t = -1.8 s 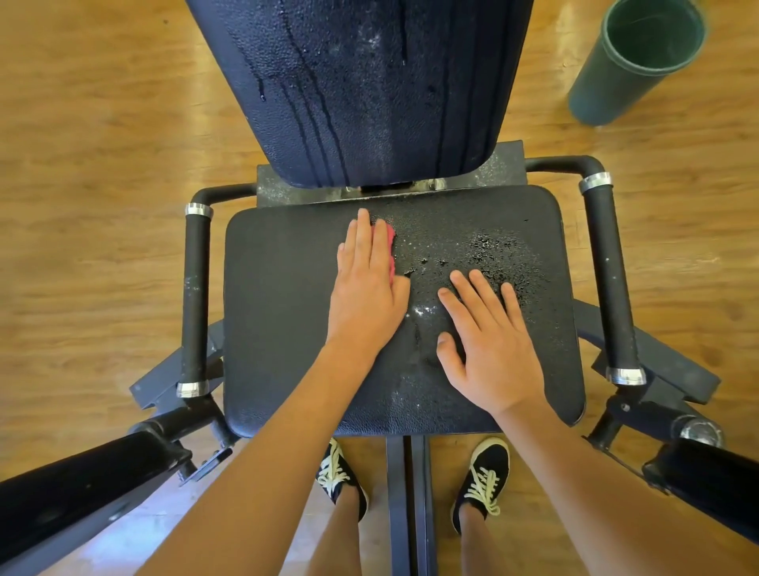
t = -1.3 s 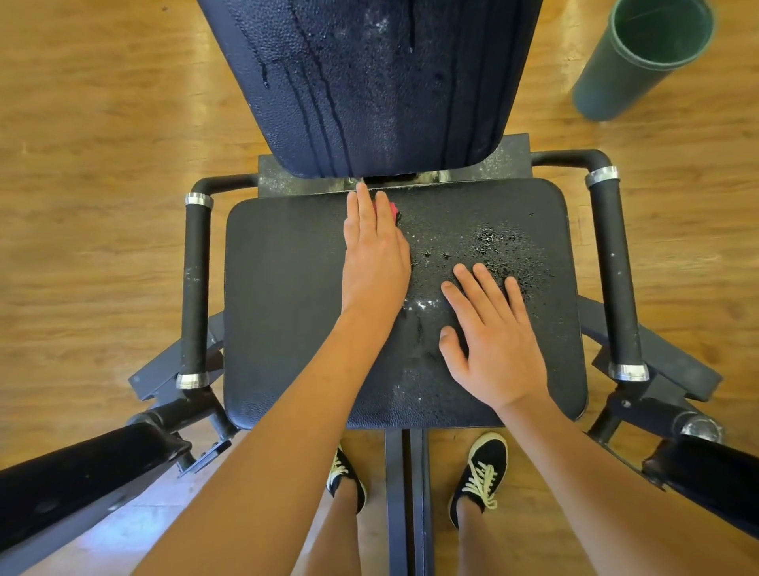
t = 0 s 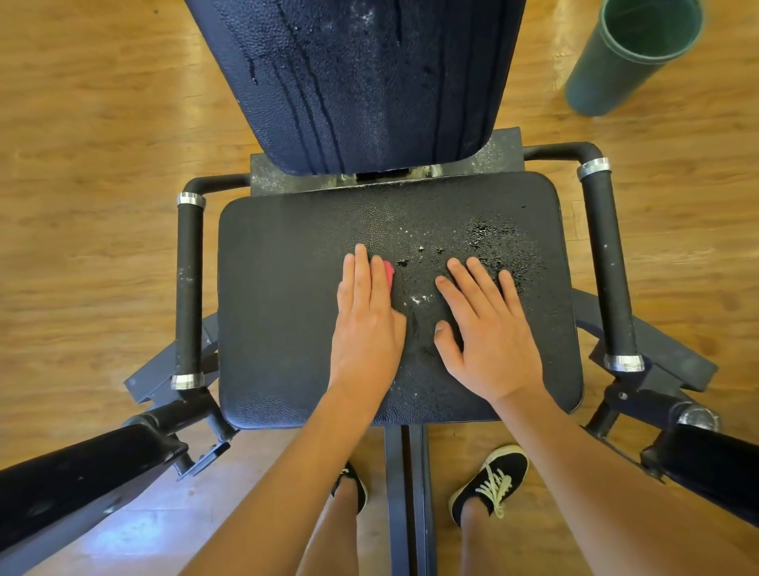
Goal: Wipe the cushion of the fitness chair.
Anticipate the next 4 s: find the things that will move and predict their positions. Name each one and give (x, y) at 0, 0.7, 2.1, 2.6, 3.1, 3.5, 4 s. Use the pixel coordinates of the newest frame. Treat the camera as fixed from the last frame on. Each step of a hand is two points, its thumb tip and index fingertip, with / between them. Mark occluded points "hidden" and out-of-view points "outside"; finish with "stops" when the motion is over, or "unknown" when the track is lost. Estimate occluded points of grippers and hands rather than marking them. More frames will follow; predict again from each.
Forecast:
pink and dark gray cleaning cloth: (388, 276) (389, 275) (387, 362) (375, 366) (415, 353) (408, 365) (403, 206)
left hand: (381, 304)/(367, 258) (383, 299)/(372, 255) (412, 371)/(388, 316) (330, 304)/(325, 267) (327, 296)/(323, 260) stops
right hand: (445, 317)/(446, 275) (445, 317)/(445, 276) (445, 317)/(446, 274) (375, 364)/(389, 320) (409, 371)/(414, 332) (413, 375)/(417, 343) (409, 212)/(414, 189)

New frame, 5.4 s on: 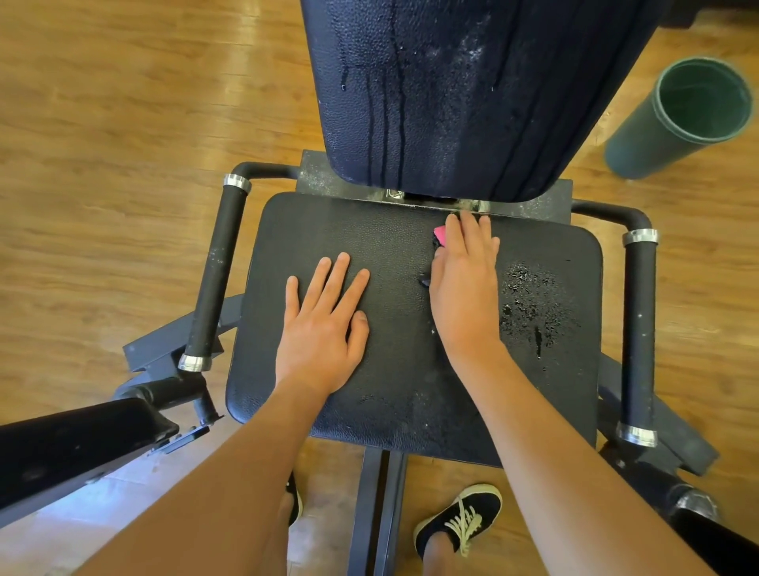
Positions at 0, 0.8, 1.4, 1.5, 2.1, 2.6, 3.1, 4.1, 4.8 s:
pink and dark gray cleaning cloth: (441, 239) (441, 269) (437, 269) (438, 275) (430, 293) (423, 359) (426, 344) (414, 402) (480, 223)
right hand: (449, 250)/(458, 218) (447, 283)/(460, 245) (439, 285)/(459, 243) (441, 292)/(458, 253) (420, 321)/(450, 264) (427, 379)/(441, 336) (431, 365)/(445, 322) (417, 415)/(430, 380) (484, 231)/(493, 209)

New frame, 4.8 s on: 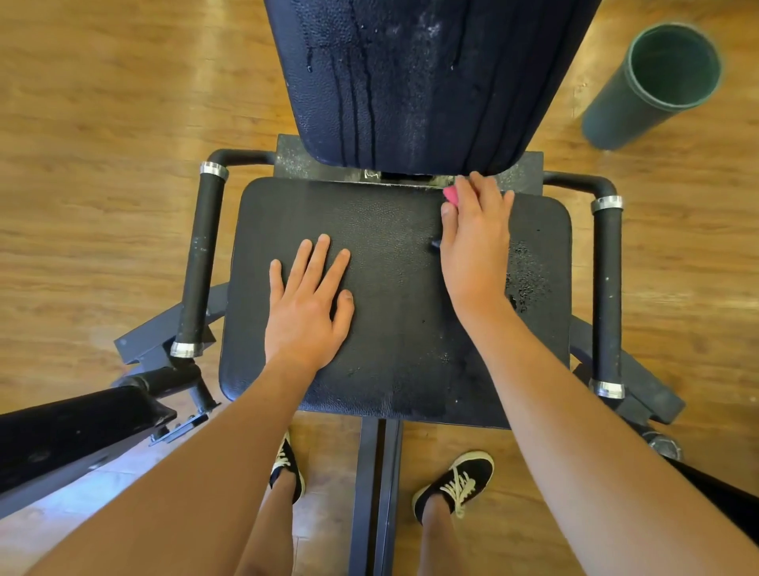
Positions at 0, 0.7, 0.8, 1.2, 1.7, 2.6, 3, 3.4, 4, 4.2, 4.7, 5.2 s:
pink and dark gray cleaning cloth: (452, 197) (436, 232) (436, 236) (435, 222) (434, 247) (432, 264) (432, 278) (427, 297) (426, 308) (424, 320) (424, 334) (416, 349)
left hand: (341, 287)/(340, 250) (339, 288)/(338, 251) (340, 288)/(339, 250) (339, 287)/(338, 250) (340, 286)/(339, 249) (350, 289)/(340, 249) (331, 260)/(324, 238) (331, 257)/(322, 230) stops
right hand: (455, 205)/(463, 184) (443, 246)/(451, 215) (444, 249)/(452, 218) (443, 229)/(449, 205) (440, 256)/(449, 225) (434, 275)/(444, 244) (431, 280)/(440, 255) (430, 307)/(442, 277) (430, 323)/(438, 288) (426, 334)/(433, 301) (427, 342)/(437, 312) (425, 362)/(432, 329)

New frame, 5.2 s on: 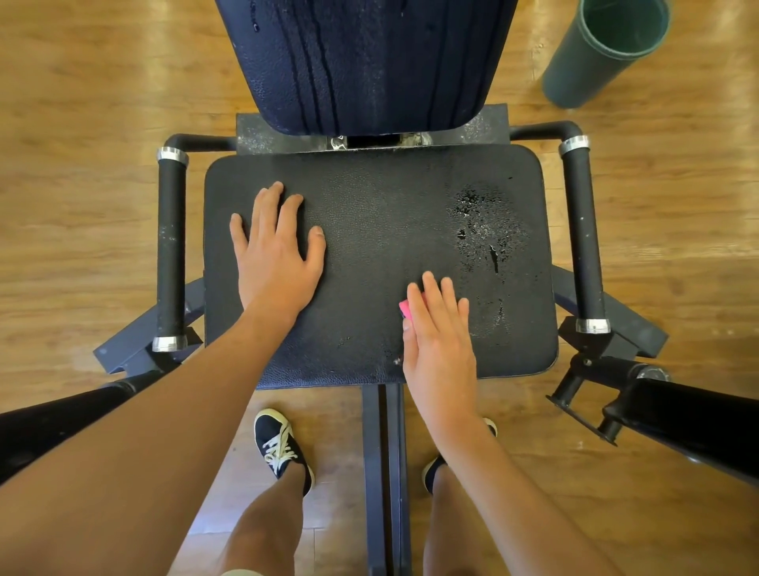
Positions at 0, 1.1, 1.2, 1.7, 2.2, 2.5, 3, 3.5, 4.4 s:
pink and dark gray cleaning cloth: (406, 311) (433, 236) (436, 205) (429, 158) (428, 185) (429, 187) (425, 217) (424, 204) (425, 256)
right hand: (415, 322)/(419, 289) (440, 241)/(449, 210) (441, 210)/(450, 181) (437, 160)/(440, 139) (438, 190)/(442, 163) (437, 188)/(444, 160) (435, 227)/(441, 193) (432, 211)/(440, 177) (432, 273)/(441, 229)

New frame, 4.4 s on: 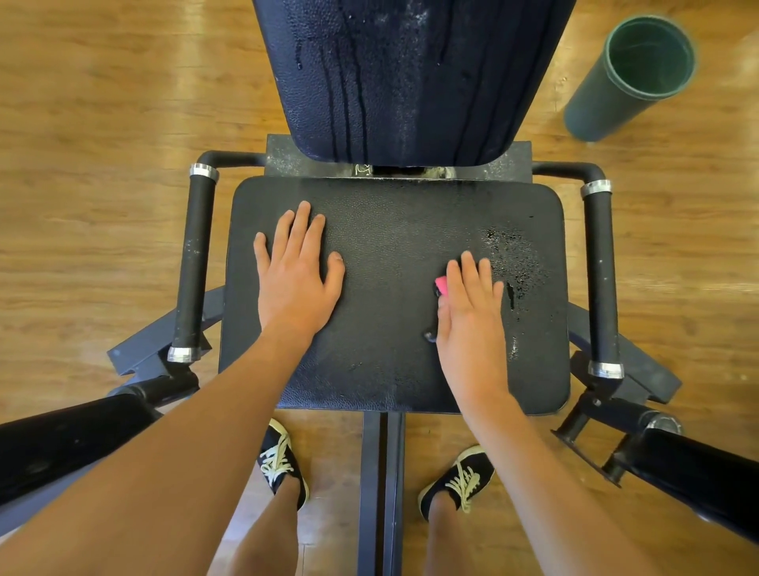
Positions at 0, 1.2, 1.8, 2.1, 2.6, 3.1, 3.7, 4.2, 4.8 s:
pink and dark gray cleaning cloth: (442, 287) (438, 328) (455, 289) (471, 202) (470, 239) (471, 204) (460, 257) (454, 284) (452, 260)
right hand: (448, 304)/(460, 262) (443, 348)/(453, 306) (464, 296)/(472, 261) (483, 207)/(488, 180) (479, 250)/(486, 215) (479, 212)/(485, 183) (469, 266)/(475, 232) (459, 302)/(469, 259) (462, 269)/(470, 234)

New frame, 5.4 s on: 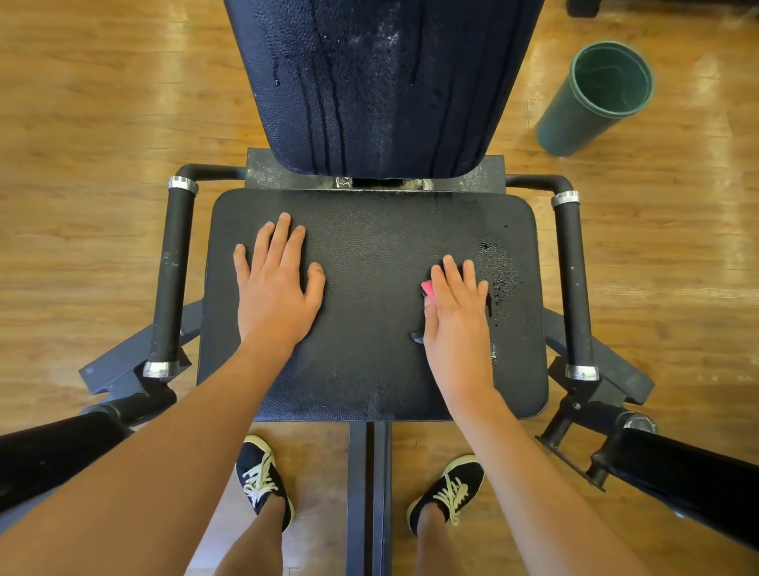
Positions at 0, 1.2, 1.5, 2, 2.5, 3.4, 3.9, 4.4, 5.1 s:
pink and dark gray cleaning cloth: (428, 290) (422, 378) (429, 366) (467, 212) (458, 218) (462, 234) (465, 229) (462, 233) (461, 267)
right hand: (437, 297)/(442, 265) (431, 392)/(433, 352) (438, 370)/(439, 339) (474, 216)/(479, 194) (469, 225)/(473, 199) (473, 241)/(475, 213) (476, 237)/(480, 209) (473, 241)/(475, 214) (472, 277)/(476, 246)

